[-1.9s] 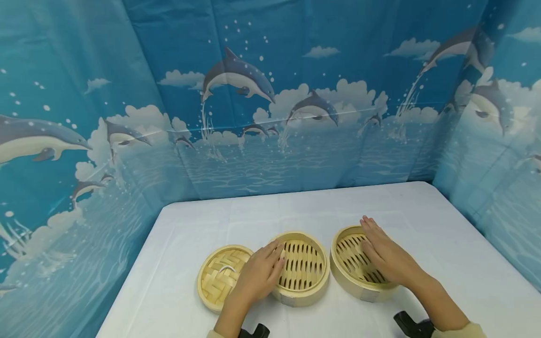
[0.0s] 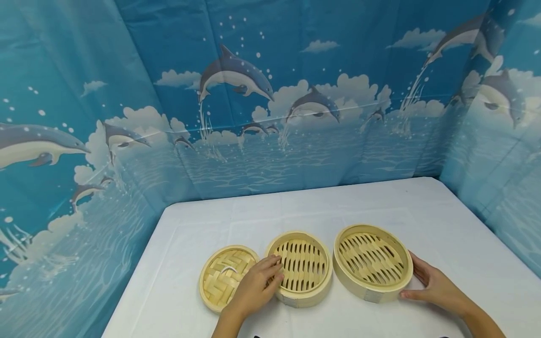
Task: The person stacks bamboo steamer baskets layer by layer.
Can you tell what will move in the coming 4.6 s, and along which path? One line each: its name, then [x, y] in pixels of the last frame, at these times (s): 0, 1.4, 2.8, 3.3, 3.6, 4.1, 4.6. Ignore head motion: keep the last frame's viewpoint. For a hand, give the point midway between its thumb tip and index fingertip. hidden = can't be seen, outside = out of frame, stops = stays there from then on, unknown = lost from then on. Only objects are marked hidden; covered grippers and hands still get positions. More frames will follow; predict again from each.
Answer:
round bamboo steamer basket: [299, 267] [299, 266] [322, 234] [348, 229] [362, 229] [372, 238] [374, 243]
left hand: [291, 269] [294, 296] [312, 259] [337, 254] [349, 252] [358, 259] [361, 264]

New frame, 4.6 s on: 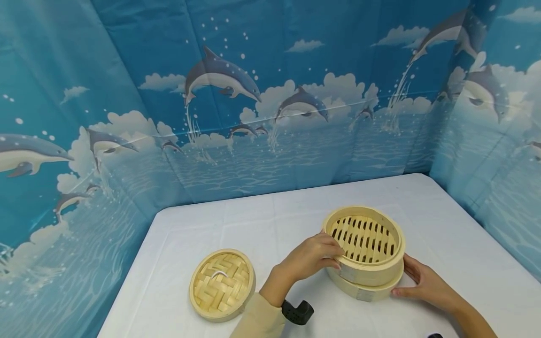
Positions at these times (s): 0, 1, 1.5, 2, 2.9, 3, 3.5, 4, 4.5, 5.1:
left hand: [351, 263] [351, 264] [346, 257] [351, 261] [358, 266] [358, 266] [360, 267] [322, 251] [279, 255] [235, 272]

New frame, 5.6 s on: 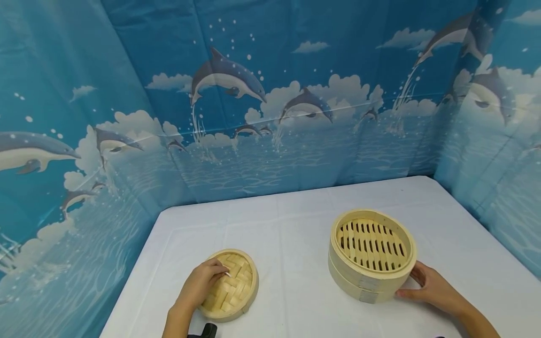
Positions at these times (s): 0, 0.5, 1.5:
woven bamboo steamer lid: [226, 284] [238, 265] [335, 219]
left hand: [235, 273] [246, 254] [340, 207]

